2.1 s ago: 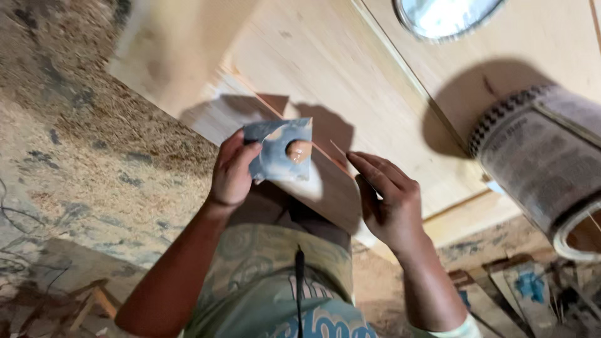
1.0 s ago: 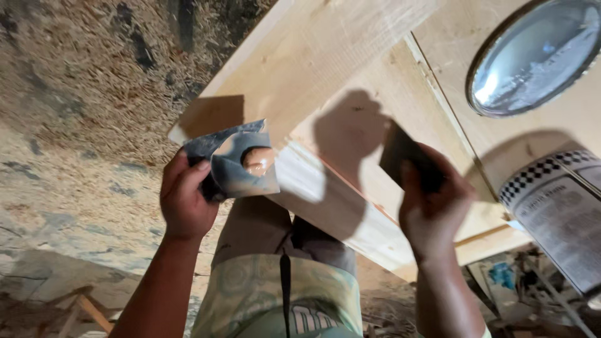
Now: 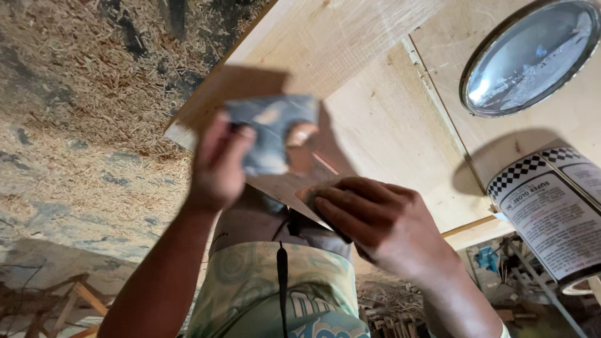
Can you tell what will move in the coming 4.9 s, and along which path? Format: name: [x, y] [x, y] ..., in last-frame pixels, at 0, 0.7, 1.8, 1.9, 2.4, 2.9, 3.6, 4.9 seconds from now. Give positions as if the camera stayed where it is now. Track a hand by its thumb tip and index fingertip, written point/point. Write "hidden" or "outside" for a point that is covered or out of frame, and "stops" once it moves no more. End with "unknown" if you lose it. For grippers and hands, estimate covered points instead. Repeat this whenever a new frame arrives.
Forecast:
wide metal putty plate with filler: [270, 134] [212, 138] [257, 156] [262, 157] [283, 171] [303, 173] [328, 183] [433, 253]
small dark putty scraper: [324, 208] [303, 146] [361, 196] [384, 183] [397, 192] [403, 198] [437, 236] [419, 283]
left hand: [244, 131]/[254, 131] [174, 138]/[189, 123] [227, 152]/[242, 130] [230, 156]/[249, 129] [255, 169]/[271, 151] [284, 171]/[290, 156] [310, 174]/[320, 165] [425, 246]/[431, 244]
right hand: [325, 218]/[316, 206] [317, 166]/[298, 146] [358, 202]/[346, 190] [385, 183]/[375, 171] [399, 193]/[393, 182] [407, 200]/[404, 188] [436, 231]/[429, 222] [417, 286]/[423, 272]

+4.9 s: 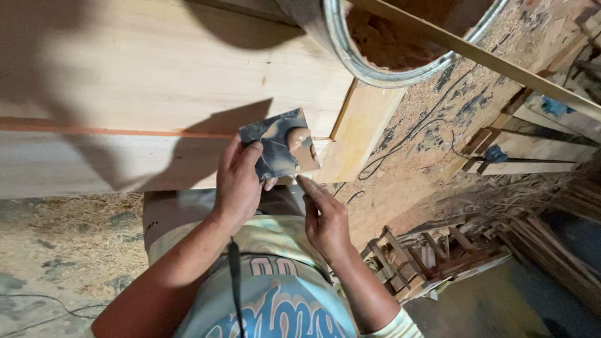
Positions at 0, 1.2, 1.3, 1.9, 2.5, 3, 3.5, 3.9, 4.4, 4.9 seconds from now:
wide metal putty plate with filler: [280, 146] [245, 134] [241, 137] [219, 160] [174, 188] [94, 225] [110, 218] [133, 212] [188, 201] [240, 190]
small dark putty scraper: [308, 190] [306, 152] [304, 150] [348, 134] [202, 160] outside outside [108, 151] [240, 149] [321, 135]
left hand: [260, 145]/[268, 138] [226, 127]/[238, 116] [223, 127]/[234, 118] [201, 150]/[207, 134] [153, 195]/[161, 184] [77, 237]/[79, 221] [95, 228]/[98, 212] [116, 223]/[120, 211] [170, 210]/[174, 197] [221, 197]/[220, 182]
right hand: [310, 193]/[305, 174] [320, 165]/[307, 142] [321, 163]/[307, 139] [347, 137]/[342, 123] [208, 160]/[186, 148] outside outside [111, 147]/[103, 148] [254, 148]/[230, 145] [336, 148]/[316, 138]

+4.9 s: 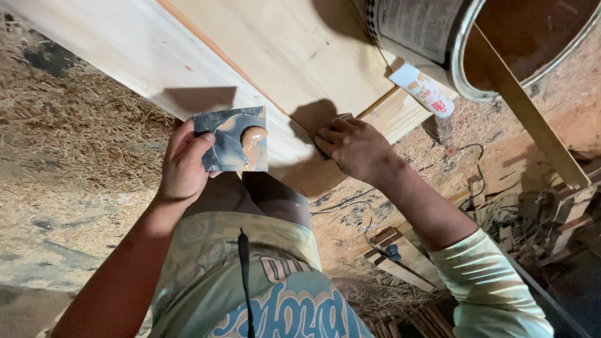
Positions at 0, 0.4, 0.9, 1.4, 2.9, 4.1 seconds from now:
wide metal putty plate with filler: [232, 141] [254, 155] [248, 165] [249, 160] [293, 190] [295, 163]
small dark putty scraper: [329, 136] [342, 146] [355, 128] [343, 144] [350, 146] outside
open red and white filler can with stirring stick: [479, 38] [479, 38] [479, 38] [479, 38] [479, 38] outside
left hand: [208, 137]/[217, 121] [235, 150]/[243, 135] [228, 163]/[235, 149] [227, 156]/[234, 147] [283, 203]/[279, 196] [276, 173]/[276, 164]
right hand: [336, 153]/[321, 138] [351, 167]/[338, 151] [356, 137]/[342, 136] [349, 148]/[336, 149] [356, 152]/[337, 147] outside

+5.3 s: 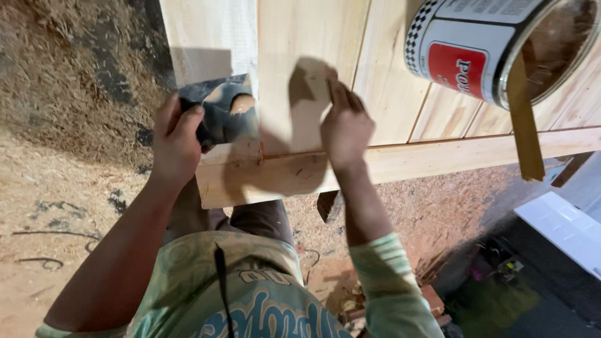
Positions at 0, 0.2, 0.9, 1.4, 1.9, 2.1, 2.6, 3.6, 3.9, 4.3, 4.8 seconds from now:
wide metal putty plate with filler: [220, 111] [200, 120] [223, 144] [252, 156] [229, 169] [229, 167] [230, 168] [262, 175] [264, 172] [269, 173] [278, 160]
small dark putty scraper: [332, 90] [304, 115] [329, 191] [372, 168] [303, 158] [294, 162] [316, 147] [336, 163] [344, 151] [350, 152] [353, 171]
small white hardener tube: [352, 165] [352, 165] [352, 166] [412, 88] stops
left hand: [197, 108]/[204, 101] [178, 118]/[186, 114] [200, 138]/[206, 126] [232, 159]/[235, 148] [208, 174]/[214, 156] [211, 171]/[217, 152] [211, 172]/[218, 153] [244, 178]/[250, 163] [246, 176]/[254, 162] [253, 173]/[259, 159] [258, 158]/[267, 151]
right hand: [341, 96]/[330, 79] [320, 125]/[308, 101] [329, 188]/[327, 185] [373, 168]/[371, 156] [300, 161]/[291, 148] [295, 165]/[282, 154] [319, 146]/[305, 136] [350, 160]/[338, 163] [345, 154]/[330, 145] [359, 158]/[345, 150] [357, 171]/[354, 159]

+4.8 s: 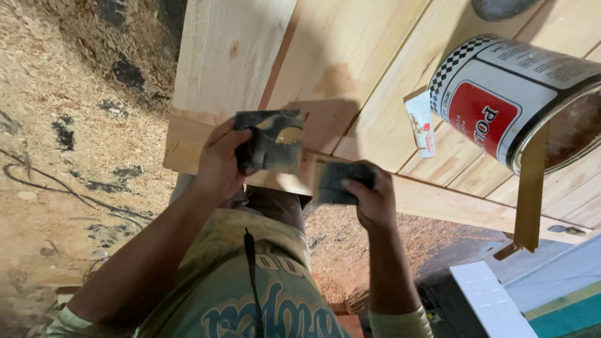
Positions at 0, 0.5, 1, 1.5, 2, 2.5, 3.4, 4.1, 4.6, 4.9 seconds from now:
wide metal putty plate with filler: [269, 142] [224, 119] [204, 125] [225, 129] [187, 130] [198, 145] [204, 145] [322, 136] [356, 153] [349, 173]
small dark putty scraper: [340, 182] [342, 125] [269, 154] [306, 142] [299, 126] [263, 149] [323, 152] [352, 192] [389, 184] [383, 210]
left hand: [248, 132]/[261, 127] [196, 123]/[203, 106] [176, 129]/[184, 117] [202, 131]/[206, 122] [161, 140]/[165, 127] [174, 154]/[180, 146] [180, 152]/[185, 146] [307, 126]/[318, 117] [350, 141]/[354, 139] [347, 162]/[348, 158]
right hand: [344, 184]/[345, 171] [347, 139]/[340, 114] [277, 164]/[265, 142] [308, 150]/[310, 127] [310, 139]/[294, 115] [267, 163]/[259, 138] [331, 171]/[333, 168] [351, 201]/[348, 187] [401, 190]/[391, 179] [385, 210]/[380, 196]

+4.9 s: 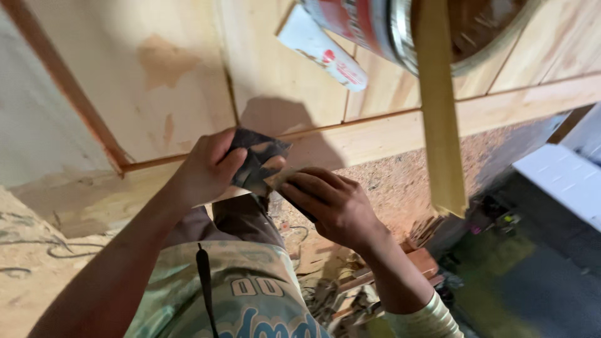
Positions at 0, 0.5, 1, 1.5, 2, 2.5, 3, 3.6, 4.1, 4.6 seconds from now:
wide metal putty plate with filler: [255, 161] [300, 196] [309, 206] [383, 205] [427, 192] [497, 166] [522, 125] [515, 125] [509, 124] [504, 163]
small dark putty scraper: [295, 197] [349, 238] [402, 287] [457, 237] [500, 232] [536, 187] [557, 132] [567, 122] [581, 128] [592, 198]
left hand: [243, 151]/[249, 143] [289, 189]/[296, 175] [307, 198]/[304, 185] [386, 200]/[376, 190] [425, 187]/[421, 184] [494, 164]/[490, 157] [517, 123]/[513, 122] [512, 121]/[506, 122] [509, 118]/[501, 113] [502, 157]/[504, 146]
right hand: [300, 194]/[280, 183] [358, 233]/[342, 229] [400, 288]/[404, 281] [459, 240]/[459, 230] [497, 235]/[505, 227] [538, 199]/[539, 189] [556, 134]/[555, 123] [566, 126]/[568, 112] [575, 131]/[581, 116] [581, 200]/[598, 192]

